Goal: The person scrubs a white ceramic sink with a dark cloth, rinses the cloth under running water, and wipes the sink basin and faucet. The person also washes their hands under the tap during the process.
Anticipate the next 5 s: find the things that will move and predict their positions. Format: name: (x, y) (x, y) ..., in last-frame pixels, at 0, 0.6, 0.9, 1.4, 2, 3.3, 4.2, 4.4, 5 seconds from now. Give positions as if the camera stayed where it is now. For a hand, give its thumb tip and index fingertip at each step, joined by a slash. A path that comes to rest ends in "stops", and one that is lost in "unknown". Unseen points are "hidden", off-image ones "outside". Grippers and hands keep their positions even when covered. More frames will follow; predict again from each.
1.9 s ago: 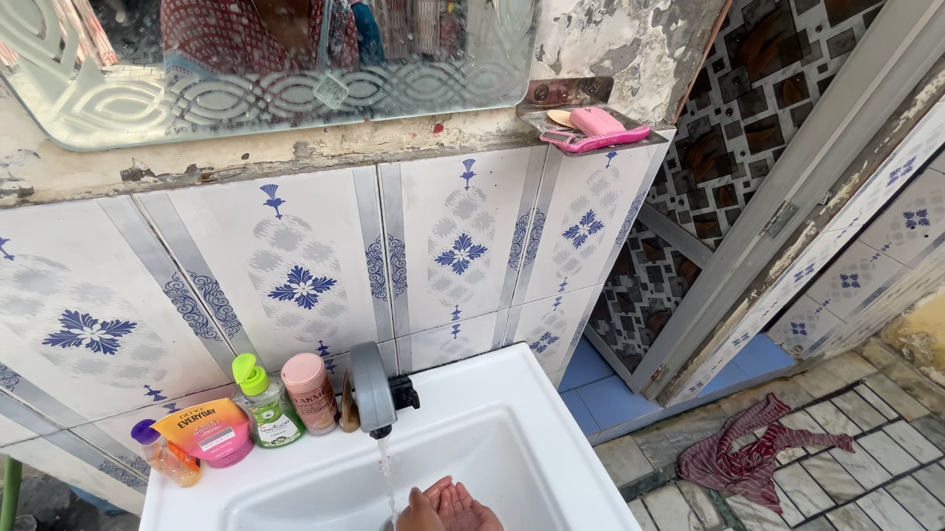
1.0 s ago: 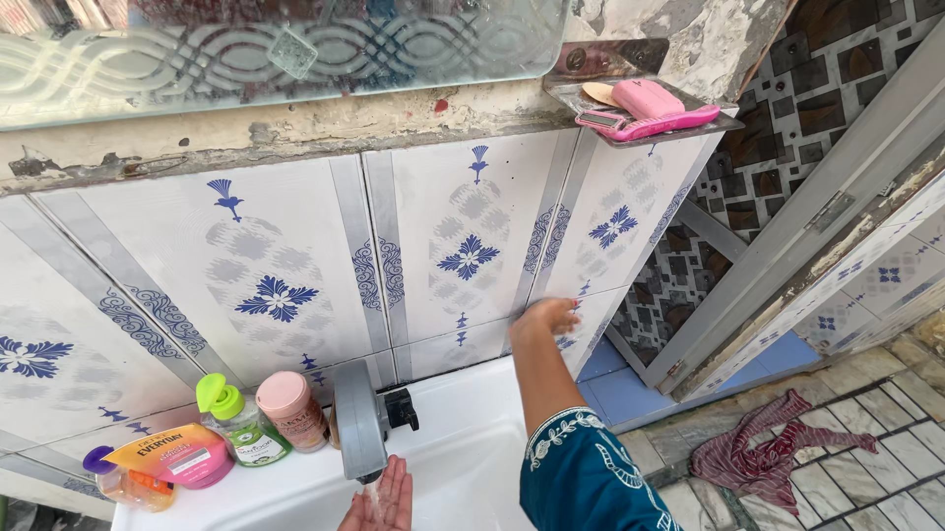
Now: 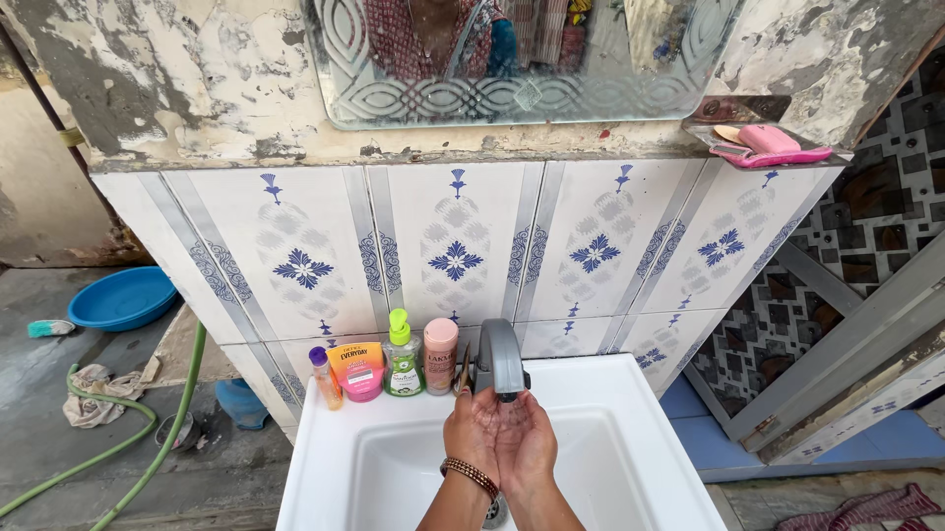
left hand: (464, 392)/(496, 388) (331, 313)/(361, 278) (405, 395)/(435, 378) (461, 405)/(497, 401) (467, 398)/(498, 396) (463, 369)/(491, 361) (486, 426)/(524, 429) (524, 426)/(559, 440) (482, 344)/(484, 326)
right hand: (534, 400)/(517, 388) (441, 287)/(424, 267) (479, 400)/(463, 384) (531, 421)/(516, 407) (534, 411)/(518, 396) (524, 373)/(508, 365) (546, 446)/(537, 436) (565, 444)/(553, 433) (531, 382)/(507, 373)

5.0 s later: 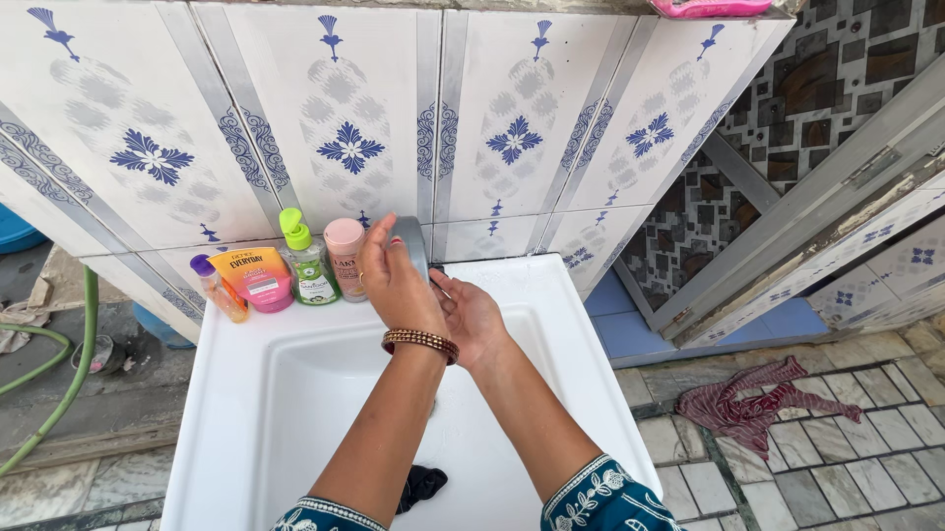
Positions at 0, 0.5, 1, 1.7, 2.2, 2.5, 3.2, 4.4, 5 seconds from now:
left hand: (392, 248)/(396, 227) (374, 313)/(406, 303) (411, 325)/(443, 308) (407, 313)/(430, 297) (407, 331)/(414, 327) (444, 312)/(463, 304) (400, 332)/(408, 329) (403, 352)/(410, 350) (477, 319)/(501, 313)
right hand: (456, 287)/(431, 280) (456, 310)/(436, 298) (543, 299)/(531, 286) (510, 296)/(532, 269) (524, 277)/(554, 256) (456, 320)/(459, 290) (532, 348)/(559, 317) (555, 316)/(551, 289) (529, 346)/(527, 306)

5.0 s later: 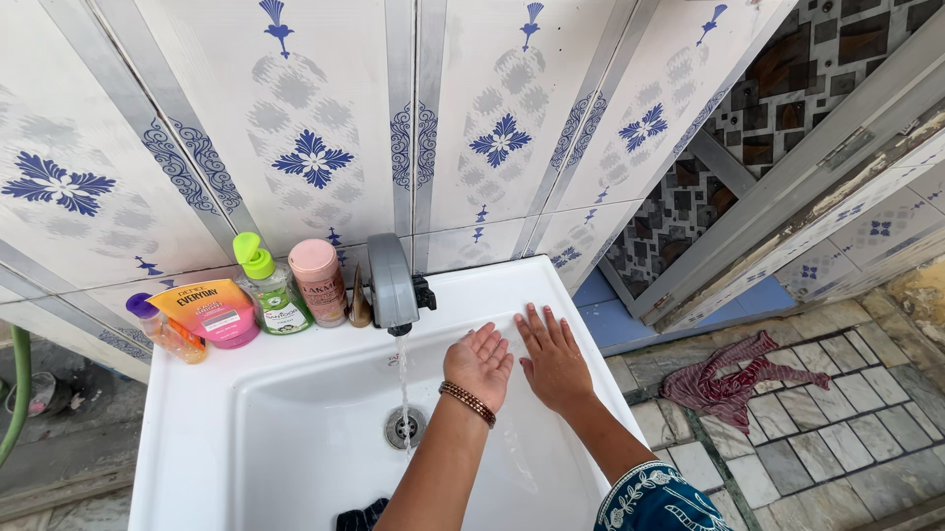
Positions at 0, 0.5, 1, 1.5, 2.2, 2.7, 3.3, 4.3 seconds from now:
left hand: (470, 337)/(494, 327) (387, 375)/(403, 360) (393, 376)/(406, 362) (407, 364)/(413, 357) (391, 354)/(415, 338) (394, 358)/(414, 338) (334, 365)/(349, 347) (345, 408)/(328, 346)
right hand: (526, 360)/(521, 317) (523, 367)/(524, 326) (525, 363)/(523, 327) (549, 378)/(570, 338) (434, 326)/(439, 297) (431, 359)/(444, 318) (424, 339)/(389, 331) (373, 302)/(353, 287)

